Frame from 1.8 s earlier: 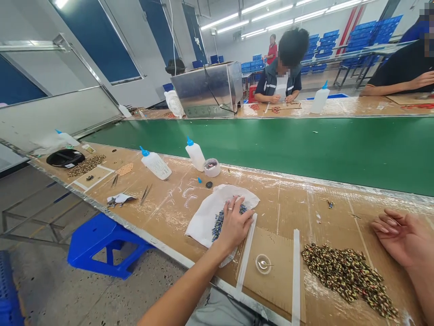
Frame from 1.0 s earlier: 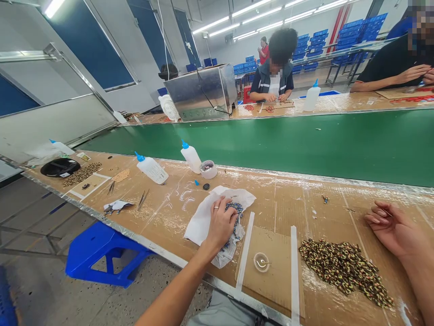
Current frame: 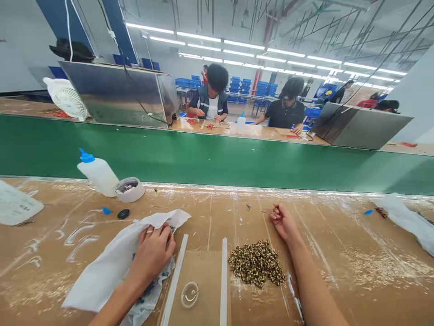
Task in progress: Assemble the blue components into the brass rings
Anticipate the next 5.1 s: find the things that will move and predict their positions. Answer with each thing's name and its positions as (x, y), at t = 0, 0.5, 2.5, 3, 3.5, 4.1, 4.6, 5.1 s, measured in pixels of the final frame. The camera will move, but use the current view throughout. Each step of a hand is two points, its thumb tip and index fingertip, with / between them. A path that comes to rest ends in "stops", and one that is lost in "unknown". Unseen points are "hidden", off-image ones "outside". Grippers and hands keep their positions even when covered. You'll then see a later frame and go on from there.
left hand: (170, 237)/(170, 238) (160, 237)/(162, 239) unknown
right hand: (279, 202)/(274, 204) (276, 203)/(273, 205) (278, 199)/(273, 199) (283, 198)/(277, 197) (285, 205)/(280, 202) (286, 209)/(283, 212) (284, 207)/(283, 209) (287, 211)/(285, 211)

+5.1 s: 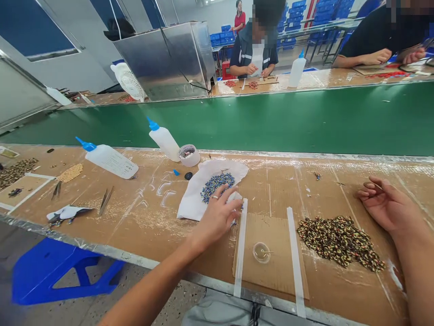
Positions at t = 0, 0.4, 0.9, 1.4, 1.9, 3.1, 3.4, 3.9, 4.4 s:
thin wooden glue stick: (264, 253) (264, 253) (264, 253) (264, 253) (268, 252) (274, 271) stops
small blue component: hidden hidden hidden (250, 271) (263, 288) (266, 276) stops
left hand: (237, 207)/(243, 199) (243, 207)/(242, 206) (242, 213)/(246, 216) (242, 265)/(250, 271) (262, 287)/(266, 293) (266, 281)/(267, 286) stops
right hand: (379, 180)/(377, 180) (379, 180)/(377, 180) (371, 179)/(369, 182) unknown

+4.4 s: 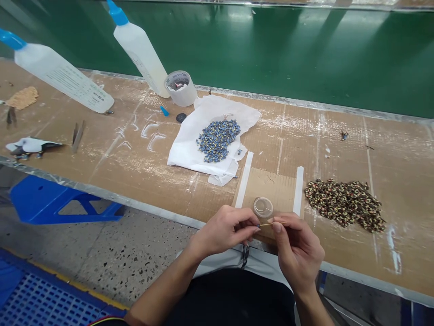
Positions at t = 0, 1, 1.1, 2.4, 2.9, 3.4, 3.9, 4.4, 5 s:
thin wooden glue stick: (269, 224) (266, 208) stops
small brass ring: hidden hidden hidden (324, 212) (295, 215) (291, 217) (269, 227) (264, 229) (259, 233)
left hand: (259, 230)/(258, 233) (252, 227)/(252, 231) (251, 227)/(252, 230) (252, 226)/(252, 230) (251, 229)/(253, 232) (252, 229)/(256, 231) (257, 232)/(262, 233) (259, 231)/(259, 236) (252, 229)/(251, 239)
right hand: (275, 226)/(274, 225) (335, 225)/(335, 217) (346, 228)/(346, 222) (331, 217)/(332, 215) (305, 226)/(301, 224) (296, 221)/(294, 221) (272, 236)/(271, 231) (268, 238)/(266, 238) (264, 235)/(270, 249)

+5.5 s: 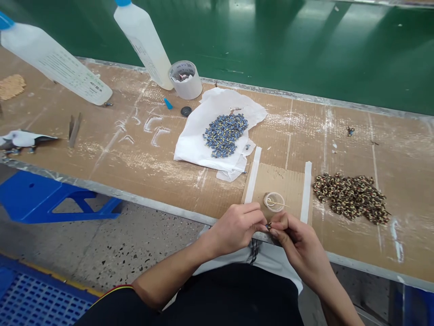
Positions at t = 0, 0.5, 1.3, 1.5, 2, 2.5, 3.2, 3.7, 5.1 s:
small blue component: (267, 225) (270, 223) (270, 223) (269, 224) (275, 238) (283, 239) (279, 230) (276, 229) (276, 228)
small brass ring: (269, 225) (273, 223) (273, 223) (272, 223) (279, 240) (288, 238) (283, 232) (281, 230) (280, 230)
left hand: (265, 224)/(262, 232) (269, 225)/(269, 228) (262, 220)/(261, 232) (261, 220)/(262, 233) (274, 239)/(266, 248) (283, 243)/(276, 249) (276, 227)/(269, 233) stops
right hand: (273, 227)/(278, 238) (278, 227)/(279, 233) (276, 226)/(278, 237) (275, 226)/(278, 238) (282, 244)/(278, 229) (289, 243)/(290, 244) (286, 236)/(285, 237) (285, 234)/(284, 236) (281, 232)/(281, 237)

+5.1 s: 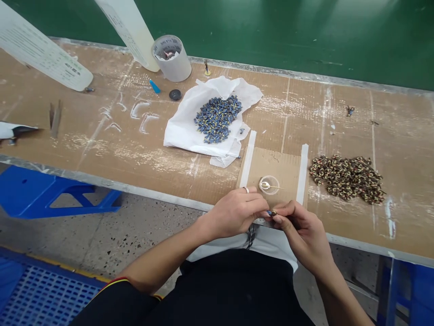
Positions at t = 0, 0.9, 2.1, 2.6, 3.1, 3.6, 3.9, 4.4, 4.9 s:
small blue component: (269, 213) (267, 214) (268, 214) (265, 213) (265, 212) (264, 211) (265, 211) (274, 224) (277, 219)
small brass ring: (273, 214) (270, 213) (271, 216) (269, 213) (267, 212) (267, 211) (268, 211) (278, 226) (281, 220)
left hand: (267, 212)/(263, 217) (257, 208)/(257, 218) (267, 212)/(264, 217) (262, 208)/(259, 217) (262, 208)/(259, 216) (262, 207)/(260, 215) (262, 208)/(259, 216) (275, 221)/(265, 231) (275, 222)/(270, 228)
right hand: (275, 216)/(274, 220) (274, 215)/(279, 227) (275, 220)/(277, 229) (272, 216)/(275, 227) (272, 215)/(274, 225) (273, 214)/(273, 225) (271, 215)/(272, 225) (281, 227)/(276, 224) (282, 227)/(280, 224)

